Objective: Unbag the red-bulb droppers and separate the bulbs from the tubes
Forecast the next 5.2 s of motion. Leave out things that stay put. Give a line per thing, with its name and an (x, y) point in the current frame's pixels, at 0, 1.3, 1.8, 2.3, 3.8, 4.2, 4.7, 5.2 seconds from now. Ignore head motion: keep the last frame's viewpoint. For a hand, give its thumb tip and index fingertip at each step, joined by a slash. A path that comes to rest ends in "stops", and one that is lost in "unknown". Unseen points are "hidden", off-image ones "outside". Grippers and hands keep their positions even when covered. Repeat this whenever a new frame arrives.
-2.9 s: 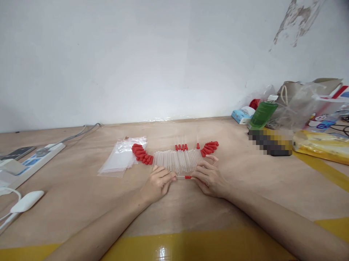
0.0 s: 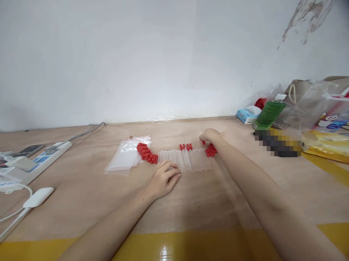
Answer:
red rubber dropper bulb: (203, 142) (194, 178) (212, 162) (217, 134) hidden hidden hidden hidden
clear dropper tube: hidden (186, 177) (179, 170) hidden hidden hidden hidden hidden
red rubber dropper bulb: (181, 147) (181, 147) (181, 147) (181, 147) hidden (178, 164) (180, 178) (155, 148)
clear dropper tube: (181, 140) (181, 140) (181, 140) (181, 140) hidden (188, 162) (189, 178) (202, 155)
left hand: (179, 175)/(182, 174) (181, 177)/(183, 177) (173, 173)/(175, 171) (191, 157)/(195, 159) (180, 141)/(177, 145) (176, 168)/(176, 169) (178, 181)/(180, 180) (152, 154)/(156, 146)
right hand: (199, 134)/(203, 136) (196, 178)/(198, 177) (212, 165)/(209, 163) (218, 136)/(219, 136) (203, 162)/(205, 165) (195, 169)/(194, 155) (194, 178)/(194, 179) (206, 158)/(202, 154)

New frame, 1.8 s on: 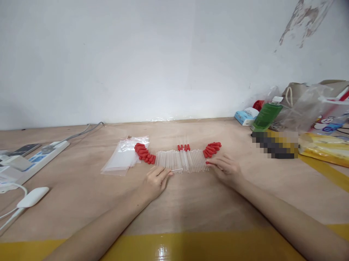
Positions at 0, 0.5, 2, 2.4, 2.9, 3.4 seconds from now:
red rubber dropper bulb: (209, 163) (214, 135) hidden hidden hidden hidden
red rubber dropper bulb: (179, 147) (179, 147) hidden (174, 165) (176, 179) (152, 149)
clear dropper tube: (179, 141) (179, 141) hidden (184, 163) (186, 179) (198, 156)
left hand: (169, 173)/(172, 172) (188, 158)/(192, 159) (177, 142)/(175, 145) (173, 168)/(173, 170) (175, 181)/(177, 181) (149, 155)/(153, 146)
right hand: (209, 166)/(206, 164) (215, 137)/(216, 137) (200, 163)/(202, 166) (192, 170)/(191, 156) (191, 179)/(190, 180) (203, 159)/(199, 155)

